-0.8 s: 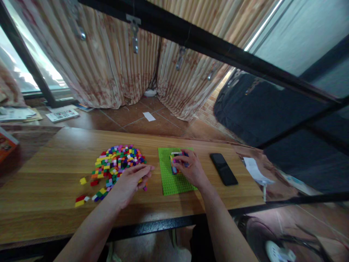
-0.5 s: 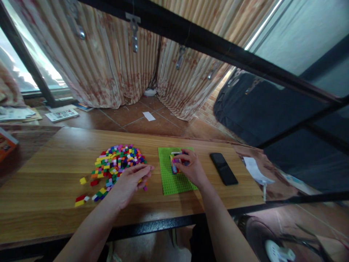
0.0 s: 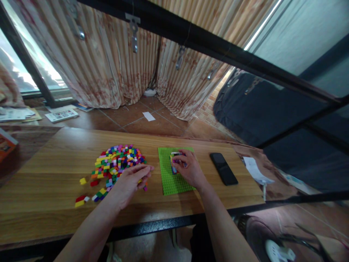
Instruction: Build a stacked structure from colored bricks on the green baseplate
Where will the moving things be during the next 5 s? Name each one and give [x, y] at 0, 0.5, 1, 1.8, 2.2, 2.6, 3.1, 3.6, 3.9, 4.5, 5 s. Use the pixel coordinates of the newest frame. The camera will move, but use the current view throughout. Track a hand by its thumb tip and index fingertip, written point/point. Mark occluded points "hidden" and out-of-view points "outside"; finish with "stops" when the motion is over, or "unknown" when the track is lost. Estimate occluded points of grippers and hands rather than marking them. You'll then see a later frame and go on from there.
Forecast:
small yellow brick: [140, 181] [140, 180] [141, 179] [146, 177] [147, 177] [158, 168] [179, 162] [177, 163] [177, 163] [177, 162] hidden
left hand: [152, 169]/[153, 168] [153, 169]/[152, 169] [149, 165]/[152, 167] [141, 156]/[152, 160] [144, 158]/[155, 162] [151, 171]/[153, 164] [149, 168]/[152, 166] [149, 167]/[152, 166] [149, 168]/[152, 166] stops
right hand: [173, 164]/[172, 160] [174, 163]/[173, 160] [174, 163]/[173, 159] [153, 176]/[149, 173] [149, 178]/[144, 177] [160, 169]/[158, 167] [183, 162]/[179, 161] [181, 164]/[177, 164] [179, 163]/[178, 163] [179, 161]/[179, 162] [179, 160]/[178, 161]

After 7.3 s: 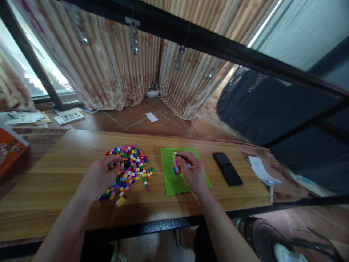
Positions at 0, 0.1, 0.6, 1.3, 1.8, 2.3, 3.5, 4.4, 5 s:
small black brick: [176, 155] [176, 155] [179, 155] [182, 156] [180, 163] hidden hidden hidden hidden
small black brick: hidden hidden hidden hidden hidden hidden hidden [150, 169] [169, 168]
left hand: [121, 165]/[123, 162] [122, 167]/[123, 163] [127, 166]/[127, 163] [123, 161]/[124, 163] [123, 167]/[124, 168] [125, 169]/[124, 169] [118, 174]/[123, 168] [151, 174]/[153, 166] [153, 173]/[153, 169]
right hand: [180, 159]/[175, 155] [179, 159]/[175, 155] [184, 157]/[179, 154] [185, 159]/[182, 157] [182, 166]/[179, 165] [183, 165]/[181, 165] [186, 157]/[184, 157] [152, 176]/[148, 170] [172, 169]/[169, 169]

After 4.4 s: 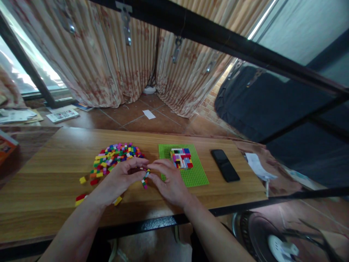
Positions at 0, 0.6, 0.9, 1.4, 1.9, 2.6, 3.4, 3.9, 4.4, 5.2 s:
small black brick: [146, 167] [167, 166] [176, 162] [178, 163] [178, 162] hidden hidden hidden hidden hidden
left hand: [148, 173]/[150, 164] [149, 171]/[150, 166] [147, 170]/[148, 167] [147, 172]/[148, 168] [146, 169]/[146, 166] [128, 159]/[128, 156] [111, 152]/[111, 150] [91, 158]/[92, 153] [110, 162]/[111, 159] [105, 173]/[114, 170]
right hand: [149, 175]/[145, 169] [169, 167]/[166, 166] [179, 165]/[177, 163] [181, 163]/[180, 163] [178, 161]/[180, 161] [179, 159]/[180, 161] [127, 201]/[122, 201] [122, 197]/[116, 201] [128, 190]/[124, 191] [143, 178]/[136, 174]

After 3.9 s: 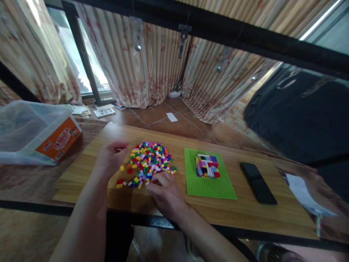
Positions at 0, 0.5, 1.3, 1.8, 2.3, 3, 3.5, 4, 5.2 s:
left hand: [130, 149]/[130, 145] [142, 156]/[142, 153] [138, 164]/[145, 164] [150, 158]/[151, 154] [170, 168]/[173, 163] [173, 164]/[173, 161] [169, 163]/[169, 160] [161, 167]/[162, 167] [157, 159]/[162, 158]
right hand: [150, 188]/[145, 191] [157, 183]/[152, 184] [169, 176]/[164, 171] [169, 173]/[164, 168] [169, 168]/[170, 162] [176, 167]/[173, 164] [170, 175]/[167, 169] [170, 174]/[167, 170] [171, 176]/[166, 175]

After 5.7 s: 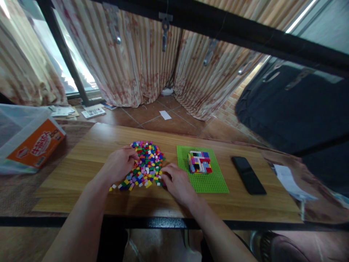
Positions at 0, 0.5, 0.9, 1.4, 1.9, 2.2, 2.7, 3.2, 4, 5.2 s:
left hand: [132, 159]/[138, 162] [136, 158]/[143, 162] [125, 153]/[129, 152] [123, 154]/[128, 152] [125, 156]/[125, 161] [129, 150]/[127, 151] [163, 162]/[163, 162] [162, 159]/[160, 160] [164, 161]/[160, 165] [160, 159]/[156, 165]
right hand: [163, 175]/[159, 175] [163, 175]/[159, 175] [163, 175]/[159, 176] [163, 176]/[159, 177] [162, 175]/[159, 176] [162, 172]/[158, 168] [163, 166]/[161, 160] [161, 167]/[162, 158] [163, 168]/[162, 159] [164, 167]/[161, 167]

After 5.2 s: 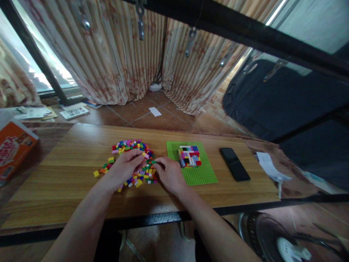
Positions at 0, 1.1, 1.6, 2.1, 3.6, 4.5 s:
small white brick: hidden hidden hidden hidden [144, 167] [151, 163]
left hand: [148, 157]/[145, 163] [131, 153]/[129, 156] [133, 161]/[134, 160] [131, 167]/[134, 159] [136, 170]/[139, 163] [153, 168]/[153, 163]
right hand: [154, 165]/[151, 165] [156, 167]/[154, 167] [142, 179]/[138, 176] [139, 180]/[134, 173] [148, 168]/[143, 166] [154, 165]/[148, 164]

